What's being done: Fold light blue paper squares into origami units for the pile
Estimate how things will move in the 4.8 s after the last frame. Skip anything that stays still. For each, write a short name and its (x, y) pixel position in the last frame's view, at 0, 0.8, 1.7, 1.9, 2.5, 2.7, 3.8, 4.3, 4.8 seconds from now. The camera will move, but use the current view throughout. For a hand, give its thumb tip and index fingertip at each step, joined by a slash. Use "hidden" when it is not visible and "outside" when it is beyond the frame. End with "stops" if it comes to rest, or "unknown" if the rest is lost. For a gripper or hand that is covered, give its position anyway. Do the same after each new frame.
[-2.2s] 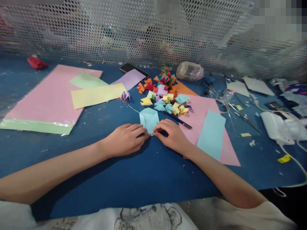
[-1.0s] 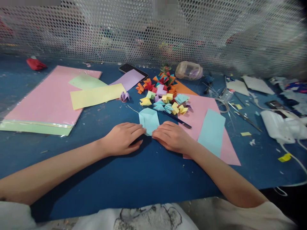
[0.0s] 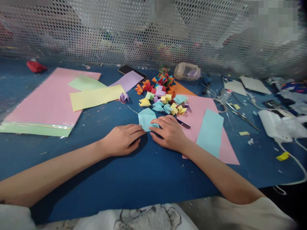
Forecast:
left hand: (139, 139)/(146, 134) (142, 143)/(149, 134) (139, 140)/(144, 134) (139, 140)/(144, 134) (140, 143)/(146, 138) (140, 144)/(147, 139) (141, 145)/(146, 139) (139, 140)/(147, 135) (132, 133)/(139, 131)
right hand: (153, 133)/(150, 129) (163, 123)/(156, 122) (153, 140)/(150, 138) (152, 141)/(150, 140) (150, 136)/(152, 136) (149, 135)/(151, 133) (157, 143)/(154, 141) (155, 140)/(150, 140) (152, 135)/(148, 135)

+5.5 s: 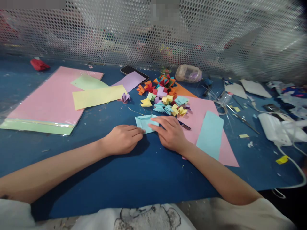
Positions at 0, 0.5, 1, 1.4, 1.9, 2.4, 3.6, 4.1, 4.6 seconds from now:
light blue folded origami paper: (147, 124) (148, 120) (147, 121) (146, 121) (146, 120) (146, 122) (145, 119) (146, 123) (152, 129)
left hand: (139, 138)/(142, 137) (139, 135)/(144, 124) (140, 138)/(147, 131) (141, 141)/(149, 135) (141, 140)/(148, 135) (139, 137)/(145, 134) (138, 135)/(146, 129) (138, 132)/(142, 129) (142, 128)/(143, 122)
right hand: (159, 129)/(148, 126) (158, 129)/(156, 127) (154, 136)/(151, 136) (152, 131)/(150, 128) (152, 131)/(152, 130) (153, 134)/(152, 131) (156, 130)/(150, 125) (155, 130)/(151, 128) (156, 127)/(157, 129)

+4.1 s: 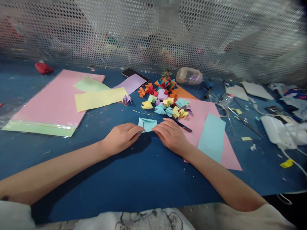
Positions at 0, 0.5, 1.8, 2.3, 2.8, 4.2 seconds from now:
light blue folded origami paper: (147, 125) (152, 131) (145, 133) (146, 135) (146, 137) (149, 134)
left hand: (139, 134)/(143, 131) (143, 131)/(144, 125) (143, 126)/(147, 127) (144, 129)/(144, 122) (140, 130)/(142, 119) (137, 140)/(147, 142)
right hand: (156, 132)/(152, 130) (157, 130)/(158, 131) (153, 134)/(154, 135) (154, 133)/(155, 129) (156, 130)/(154, 129) (156, 152)/(150, 146)

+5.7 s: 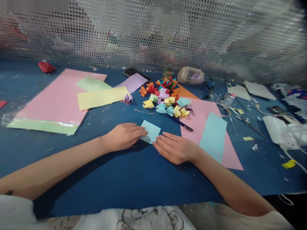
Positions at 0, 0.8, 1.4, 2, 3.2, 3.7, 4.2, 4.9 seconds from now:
left hand: (141, 136)/(148, 135) (140, 136)/(146, 137) (137, 143)/(145, 142) (137, 142)/(148, 141) (144, 153)/(152, 141) (140, 156)/(150, 143) stops
right hand: (159, 151)/(154, 145) (158, 144)/(154, 143) (151, 134)/(150, 136) (150, 134)/(151, 134) (166, 130)/(158, 125) (159, 140)/(156, 141) (159, 142)/(155, 142) (152, 133)/(154, 134)

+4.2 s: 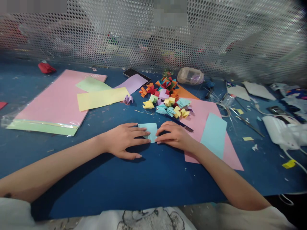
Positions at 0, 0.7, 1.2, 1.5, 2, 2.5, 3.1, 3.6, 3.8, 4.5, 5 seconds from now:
left hand: (140, 158)/(151, 143) (139, 158)/(151, 143) (139, 159)/(151, 143) (140, 159)/(152, 144) (140, 161)/(153, 145) (141, 156)/(153, 143) (141, 150)/(148, 139) (138, 152)/(148, 142) stops
right hand: (159, 143)/(155, 143) (152, 134)/(154, 134) (150, 134)/(153, 134) (150, 133)/(154, 132) (152, 131)/(156, 124) (164, 127)/(155, 125) (157, 142)/(153, 142) (156, 141)/(150, 141) (154, 139)/(151, 140) (154, 136)/(155, 136) (152, 134)/(155, 135)

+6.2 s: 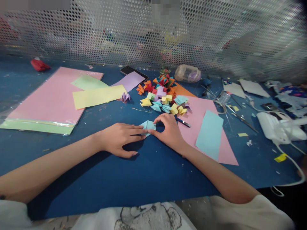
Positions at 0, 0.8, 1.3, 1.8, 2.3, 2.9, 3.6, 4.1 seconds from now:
left hand: (136, 153)/(146, 139) (139, 153)/(148, 139) (143, 153)/(150, 136) (142, 148)/(150, 137) (142, 150)/(149, 137) (138, 144)/(147, 139) (139, 138)/(145, 131) (139, 139)/(144, 133)
right hand: (148, 130)/(155, 125) (155, 127)/(155, 122) (163, 124)/(154, 123) (158, 126)/(156, 123) (157, 127)/(152, 124) (159, 126)/(157, 125) (153, 136)/(149, 135) (153, 138)/(149, 134)

